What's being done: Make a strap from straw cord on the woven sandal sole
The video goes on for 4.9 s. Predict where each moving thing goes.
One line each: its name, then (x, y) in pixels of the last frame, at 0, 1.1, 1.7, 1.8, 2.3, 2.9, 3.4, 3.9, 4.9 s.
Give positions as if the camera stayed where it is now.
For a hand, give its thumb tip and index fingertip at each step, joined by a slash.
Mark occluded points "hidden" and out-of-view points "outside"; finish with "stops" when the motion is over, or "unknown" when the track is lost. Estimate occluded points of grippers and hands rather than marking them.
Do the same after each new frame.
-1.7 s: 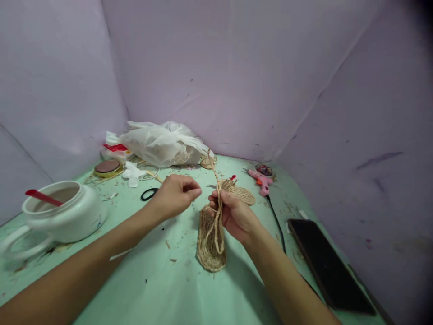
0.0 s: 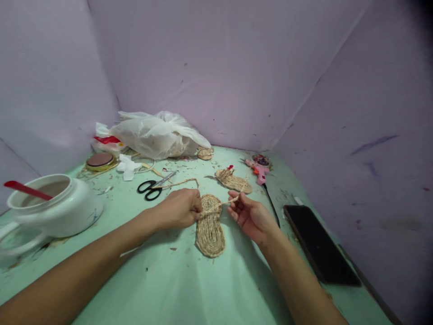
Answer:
braided straw cord: (206, 210) (206, 194) (201, 201) stops
left hand: (197, 215)/(197, 221) (200, 198)/(202, 201) (193, 204)/(196, 207) stops
right hand: (239, 194)/(232, 195) (230, 205)/(227, 205) (225, 210)/(220, 210) (225, 211)/(220, 211) (227, 210)/(221, 209) stops

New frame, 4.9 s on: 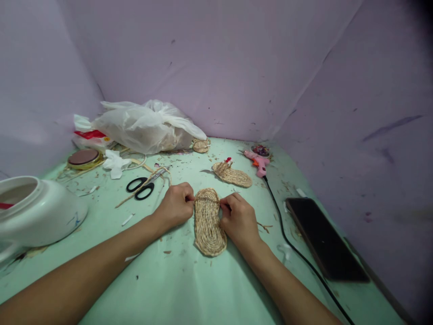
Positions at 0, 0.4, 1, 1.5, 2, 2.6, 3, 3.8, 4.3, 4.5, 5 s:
plain woven straw sandal sole: (209, 223) (209, 223) (209, 223) (209, 223) (209, 223) (209, 223) (206, 218) (207, 211) stops
braided straw cord: (198, 199) (198, 199) (198, 198) (199, 198) (198, 198) (184, 129) (184, 133) (193, 175) (195, 177) stops
left hand: (187, 203)/(191, 207) (188, 202)/(192, 207) (187, 202)/(191, 208) (188, 202)/(192, 207) (187, 203)/(192, 207) (179, 160)/(178, 161) (179, 162)/(178, 161) (187, 189)/(188, 190) stops
right hand: (227, 205)/(219, 207) (226, 205)/(220, 208) (226, 205)/(219, 208) (226, 206)/(220, 208) (226, 206)/(219, 207) (222, 211)/(235, 223) (204, 249)/(214, 226) (251, 219)/(242, 218) (253, 223)/(235, 215) (251, 224)/(235, 216) (251, 224)/(233, 213)

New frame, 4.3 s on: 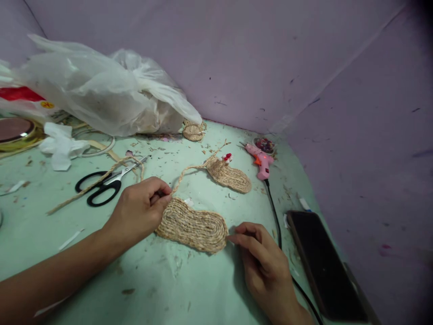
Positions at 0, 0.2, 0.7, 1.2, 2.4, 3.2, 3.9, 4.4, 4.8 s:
braided straw cord: (180, 178) (180, 178) (180, 179) (181, 178) (182, 178) (182, 178) (177, 187) (183, 192) (186, 201)
left hand: (170, 197)/(168, 199) (171, 198)/(169, 198) (170, 197)/(170, 199) (170, 198)/(170, 199) (170, 198)/(170, 199) (171, 198)/(170, 199) (167, 210)/(165, 213) (171, 217)/(166, 220) (181, 230)/(161, 241)
right hand: (249, 249)/(229, 240) (247, 250)/(227, 241) (246, 249)/(225, 236) (245, 250)/(223, 238) (243, 250)/(220, 237) (240, 251)/(218, 233) (228, 229)/(225, 212) (221, 241)/(221, 234) (207, 272)/(196, 272)

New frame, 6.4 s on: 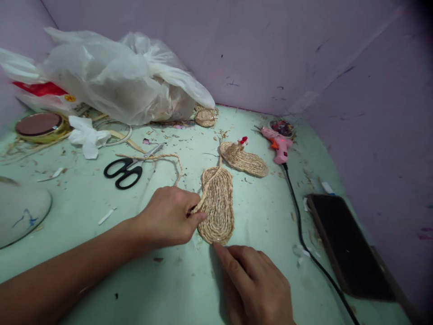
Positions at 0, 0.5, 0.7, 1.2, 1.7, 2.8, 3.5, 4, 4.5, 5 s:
right hand: (236, 270)/(217, 245) (233, 268)/(217, 245) (233, 271)/(216, 243) (233, 271)/(216, 250) (231, 274)/(211, 249) (232, 278)/(209, 241) (230, 268)/(214, 241) (229, 274)/(214, 252) (231, 271)/(213, 247) (231, 271)/(212, 243)

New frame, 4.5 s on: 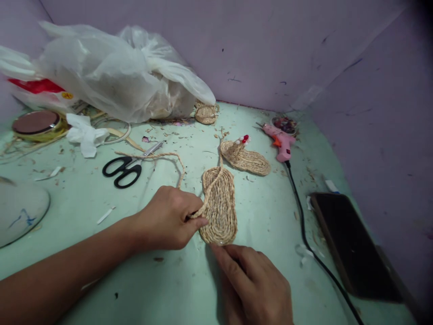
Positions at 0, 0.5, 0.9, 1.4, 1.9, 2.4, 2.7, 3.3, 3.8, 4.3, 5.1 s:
plain woven straw sandal sole: (219, 207) (219, 207) (219, 206) (219, 207) (219, 208) (218, 208) (218, 208) (217, 209) (204, 215) (202, 217) (213, 215)
braided straw cord: (207, 193) (207, 193) (207, 192) (208, 192) (208, 192) (208, 191) (209, 190) (182, 163) (173, 167) (182, 178) (190, 182)
right hand: (232, 272)/(214, 247) (233, 272)/(213, 243) (233, 275)/(211, 241) (234, 271)/(215, 243) (233, 267)/(218, 241) (231, 267)/(219, 237) (230, 264)/(219, 234) (261, 199)/(253, 189) (224, 205)/(209, 190) (207, 256)/(220, 206) (246, 227)/(249, 215)

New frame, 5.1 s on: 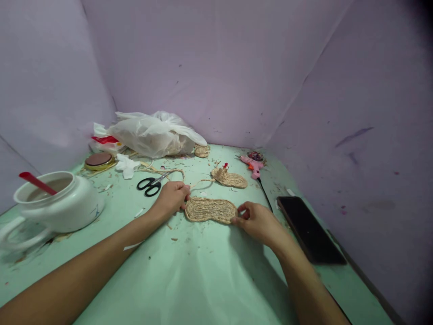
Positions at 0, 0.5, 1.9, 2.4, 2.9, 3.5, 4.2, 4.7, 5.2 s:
plain woven straw sandal sole: (210, 210) (211, 222) (201, 195) (205, 207) (207, 208) (208, 219) (208, 215) (212, 211) (215, 206)
braided straw cord: (196, 184) (200, 197) (180, 181) stops
left hand: (191, 189)/(189, 198) (198, 204)/(189, 212) (200, 207)/(199, 209) (200, 214)/(203, 212) (202, 215)/(205, 214) (205, 204)/(210, 208) unknown
right hand: (233, 217)/(235, 211) (235, 214)/(234, 214) (219, 215)/(215, 194) (224, 203)/(227, 189) (224, 204)/(228, 191) (217, 207)/(212, 201) (222, 204)/(220, 202) (227, 201)/(226, 200) (226, 202)/(225, 199)

